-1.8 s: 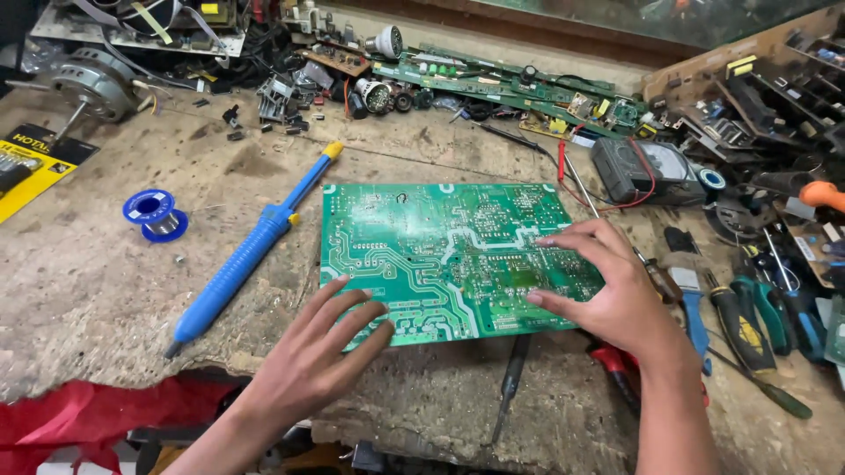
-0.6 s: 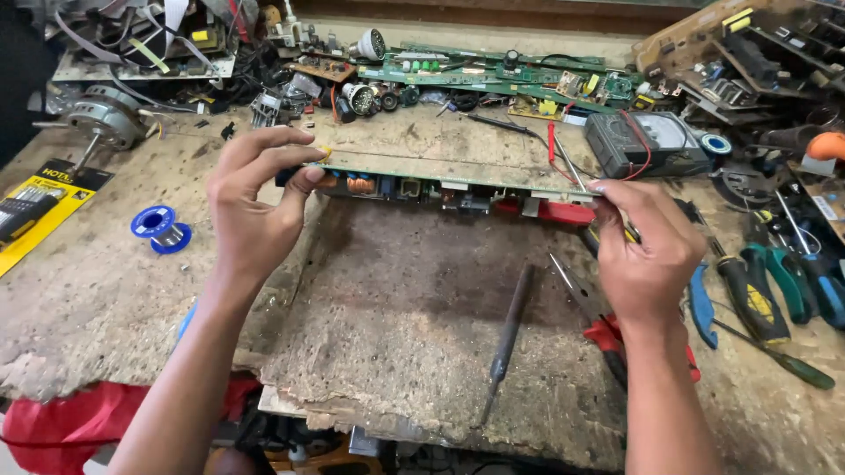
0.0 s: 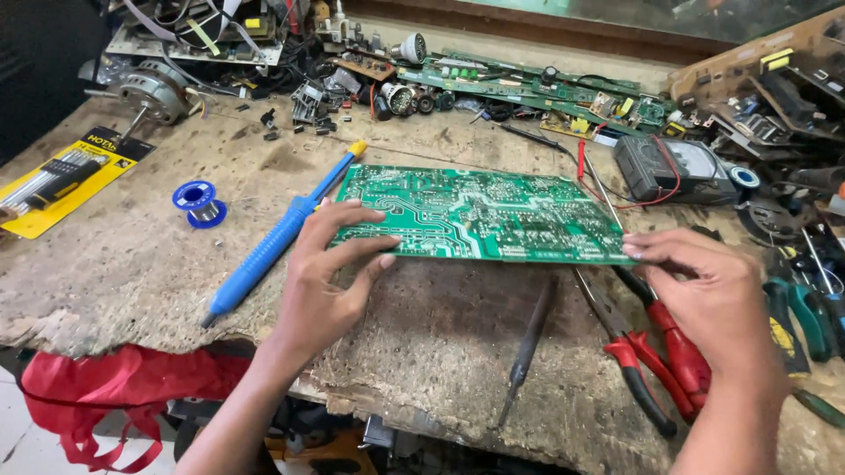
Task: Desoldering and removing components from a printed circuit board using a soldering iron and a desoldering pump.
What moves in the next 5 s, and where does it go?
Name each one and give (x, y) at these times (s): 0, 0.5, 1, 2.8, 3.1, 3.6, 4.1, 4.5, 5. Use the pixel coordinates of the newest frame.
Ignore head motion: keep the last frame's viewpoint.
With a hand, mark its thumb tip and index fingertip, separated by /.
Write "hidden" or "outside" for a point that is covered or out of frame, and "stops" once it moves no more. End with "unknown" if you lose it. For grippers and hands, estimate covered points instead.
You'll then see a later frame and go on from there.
green printed circuit board: (475, 214) (461, 239) (452, 234) stops
blue desoldering pump with yellow cap: (291, 222) (291, 222) (284, 225) outside (392, 200) (437, 106) (438, 115) (414, 126) (419, 128)
orange-handled soldering iron: (840, 195) (840, 195) (840, 195) (840, 195) (840, 195) outside (729, 374) (588, 409) (571, 397)
left hand: (392, 259)/(396, 243) (368, 299)/(362, 255) (281, 253)/(267, 227) outside/(436, 433) (416, 262)/(414, 241) (413, 64)/(462, 106) (422, 95)/(462, 125) (388, 112)/(436, 153) (393, 115)/(441, 124)
right hand: (630, 268)/(625, 254) (591, 338)/(584, 316) (567, 332)/(568, 289) (750, 469)/(725, 410) (812, 263)/(814, 255) outside (753, 417)/(775, 419) (623, 448)/(611, 431) (600, 433)/(600, 432)

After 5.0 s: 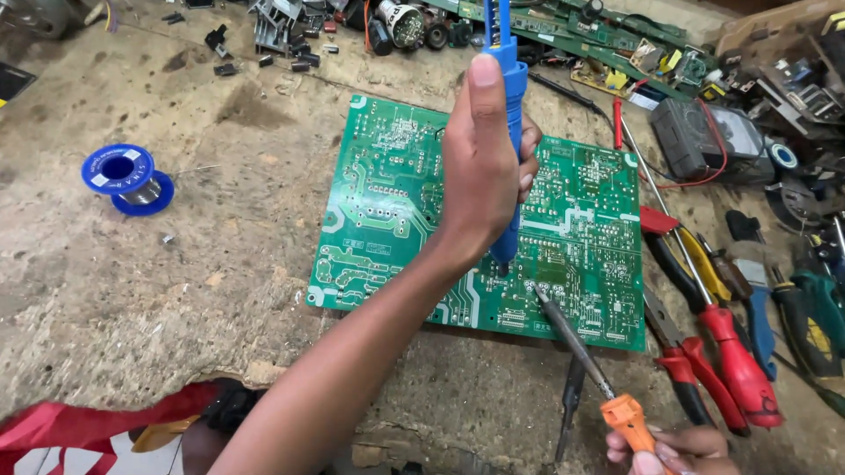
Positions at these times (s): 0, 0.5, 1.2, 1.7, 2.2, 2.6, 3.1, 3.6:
blue desoldering pump with yellow cap: (510, 95) (521, 98) (523, 103) (515, 103) (507, 109) (502, 122) (508, 129) (509, 130)
orange-handled soldering iron: (622, 413) (599, 425) (605, 422) (585, 426) (577, 428) stops
left hand: (485, 76)/(531, 87) (498, 85)/(536, 69) (498, 95)/(543, 92) (492, 94)/(535, 95) (477, 102)/(519, 104) (479, 111)/(513, 126) (485, 120)/(510, 141) (487, 122)/(510, 142)
right hand: (655, 454)/(649, 448) (638, 431)/(629, 414) (612, 464)/(616, 451) (597, 457)/(606, 432) (580, 466)/outside stops

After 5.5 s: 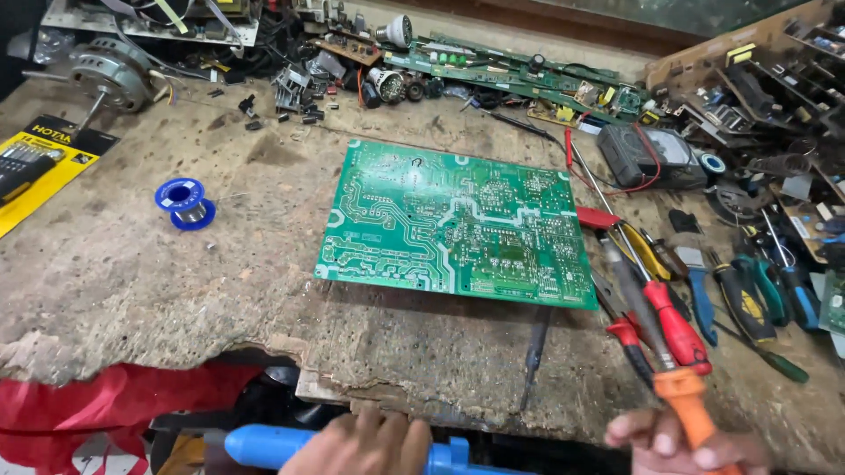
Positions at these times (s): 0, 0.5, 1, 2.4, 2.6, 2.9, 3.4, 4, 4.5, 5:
blue desoldering pump with yellow cap: (436, 459) (475, 425) (516, 390) (449, 135) (442, 134) (442, 137) (439, 137) (439, 139) (433, 138) (419, 142)
orange-handled soldering iron: (679, 387) (760, 405) (833, 421) hidden (574, 377) (571, 381) (568, 401) (560, 396) (537, 386) (530, 381)

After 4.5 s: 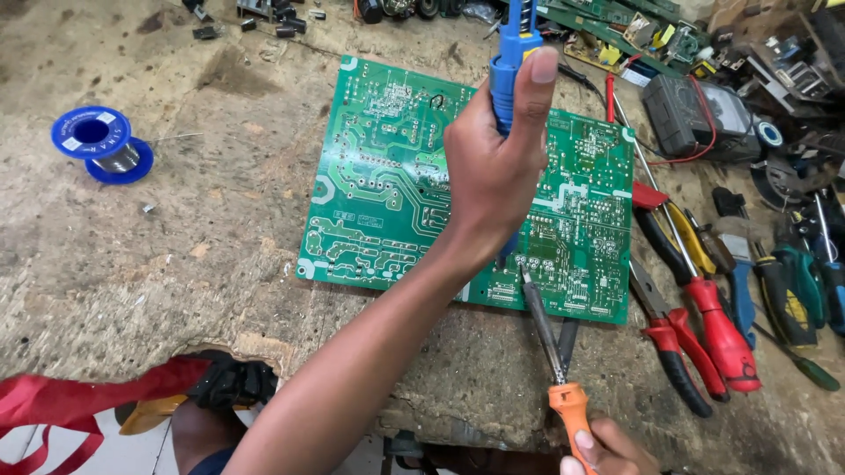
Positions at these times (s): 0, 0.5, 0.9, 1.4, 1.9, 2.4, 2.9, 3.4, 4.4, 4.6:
blue desoldering pump with yellow cap: (506, 82) (477, 86) (489, 93) (490, 100) (495, 99) (455, 376) (421, 455) outside (557, 97) (542, 97)
orange-handled soldering iron: (568, 398) (564, 397) (564, 396) (564, 397) (574, 395) (799, 426) (641, 410) (631, 415) (657, 393) (633, 375)
left hand: (544, 78)/(535, 127) (499, 76)/(520, 123) (517, 90)/(528, 132) (520, 99)/(529, 138) (514, 88)/(533, 127) (445, 414)/(426, 378) unknown
right hand: (567, 453)/(579, 433) (576, 440)/(573, 421) (581, 429)/(571, 419) (568, 433)/(577, 461) (582, 452)/(587, 433) outside (610, 391)/(614, 393) (631, 429)/(598, 424) (703, 447)/(694, 421) (678, 427)/(672, 407)

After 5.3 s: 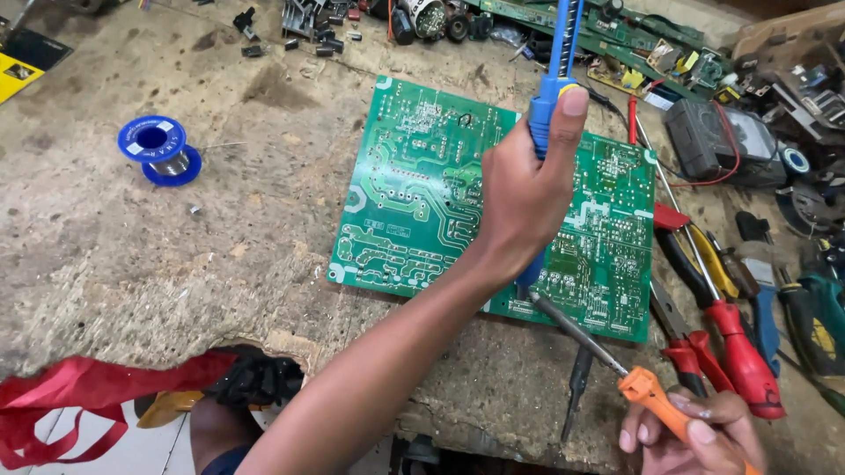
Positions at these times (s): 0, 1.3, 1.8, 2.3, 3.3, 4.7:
green printed circuit board: (499, 211) (499, 211) (517, 199) (526, 183) (499, 205) (499, 205)
blue desoldering pump with yellow cap: (545, 119) (479, 91) (387, 78) (346, 33) (521, 117) (513, 104)
orange-handled soldering iron: (640, 385) (750, 353) (718, 287) (794, 281) (691, 317) outside
left hand: (576, 108)/(563, 161) (454, 77)/(505, 120) (334, 73)/(427, 92) (304, 60)/(413, 69) (548, 115)/(551, 157) (490, 86)/(528, 130)
right hand: (697, 432)/(685, 423) (684, 391)/(718, 389) (644, 314)/(667, 314) (669, 292)/(709, 307) (732, 343)/(745, 339) outside

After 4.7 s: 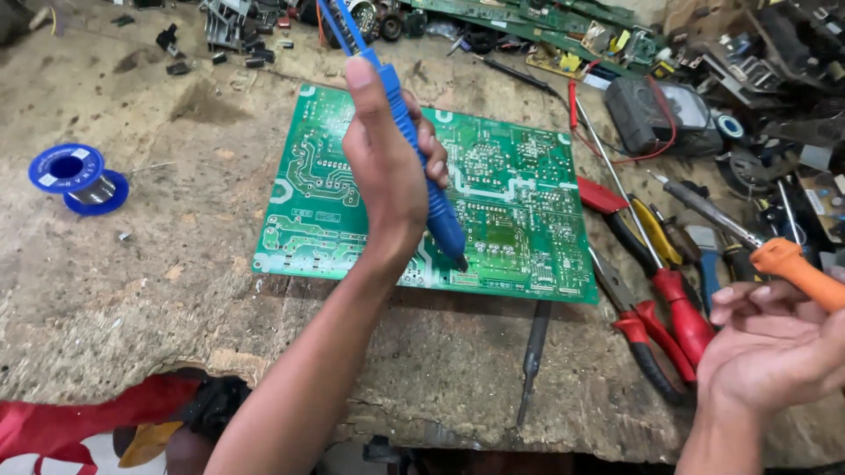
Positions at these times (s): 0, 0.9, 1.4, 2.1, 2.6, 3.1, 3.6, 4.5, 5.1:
green printed circuit board: (429, 194) (429, 194) (429, 194) (436, 175) (439, 107) (450, 111) (469, 119) (461, 126) (462, 129)
blue desoldering pump with yellow cap: (392, 95) (387, 91) (381, 98) (333, 51) (385, 316) (421, 307) stops
orange-handled soldering iron: (776, 257) outside outside outside stops
left hand: (358, 80)/(420, 119) (403, 60)/(451, 114) (360, 66)/(421, 111) (249, 22)/(367, 70) (431, 393)/(363, 363) (469, 355)/(459, 250) (511, 118)/(486, 60) (475, 108)/(458, 72) (473, 112)/(459, 94)
right hand: outside/(762, 295) outside (828, 148)/(837, 155) (559, 271)/(562, 267) (610, 132)/(629, 126) (619, 143)/(644, 141) (567, 201)/(574, 204) (521, 163)/(495, 181) (521, 163)/(503, 177)

